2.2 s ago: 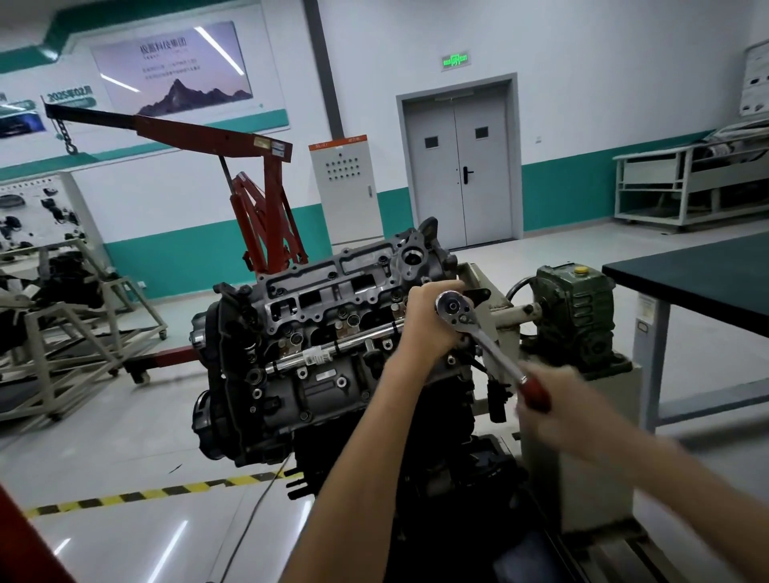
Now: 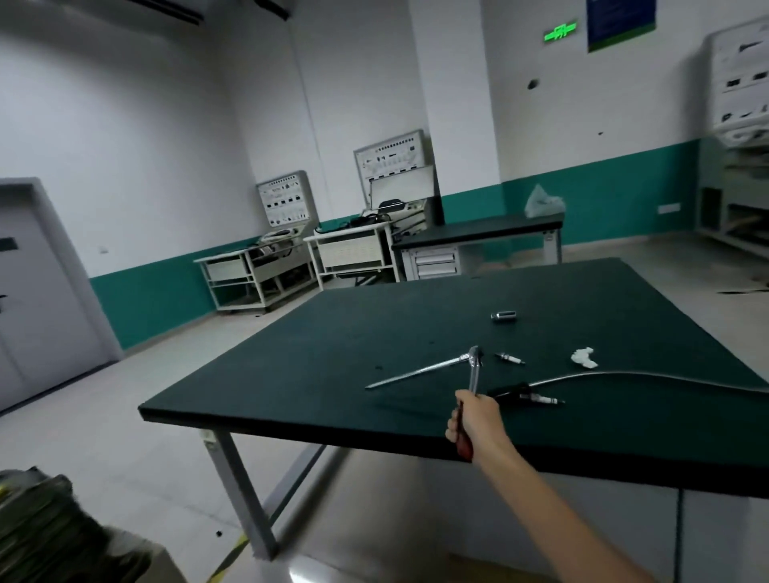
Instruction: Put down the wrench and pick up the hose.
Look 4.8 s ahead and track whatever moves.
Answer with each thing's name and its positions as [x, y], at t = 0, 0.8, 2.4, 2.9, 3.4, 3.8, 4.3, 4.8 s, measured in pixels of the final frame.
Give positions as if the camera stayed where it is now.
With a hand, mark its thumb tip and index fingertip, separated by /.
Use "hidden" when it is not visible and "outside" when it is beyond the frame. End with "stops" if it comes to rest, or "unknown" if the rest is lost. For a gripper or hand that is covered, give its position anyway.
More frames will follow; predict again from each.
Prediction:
flexible metal hose tool with black handle: [625, 374] [625, 374] hidden hidden hidden hidden hidden outside

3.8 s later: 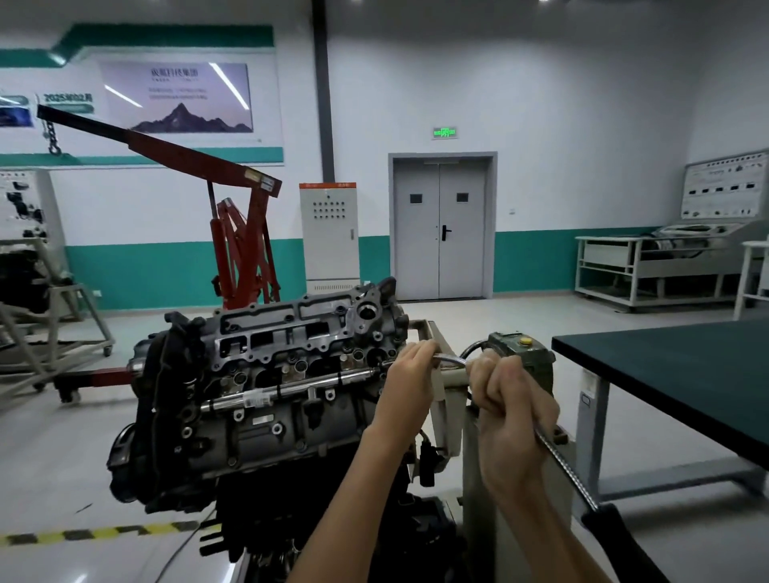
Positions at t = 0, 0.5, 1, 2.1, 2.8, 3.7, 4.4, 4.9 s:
flexible metal hose tool with black handle: [511, 403] [474, 373] [559, 353] [658, 281] [421, 419] outside outside outside
spark plug: hidden hidden hidden [310, 318] [411, 376] hidden hidden hidden
left hand: [425, 359]/[437, 357] [405, 346]/[409, 352] [439, 357]/[448, 349] [318, 308]/[329, 320] [431, 377]/[434, 386] outside outside outside
right hand: [503, 360]/[498, 407] [468, 324]/[457, 367] [514, 312]/[521, 348] [614, 228]/[588, 276] [422, 358]/[419, 353] outside outside outside

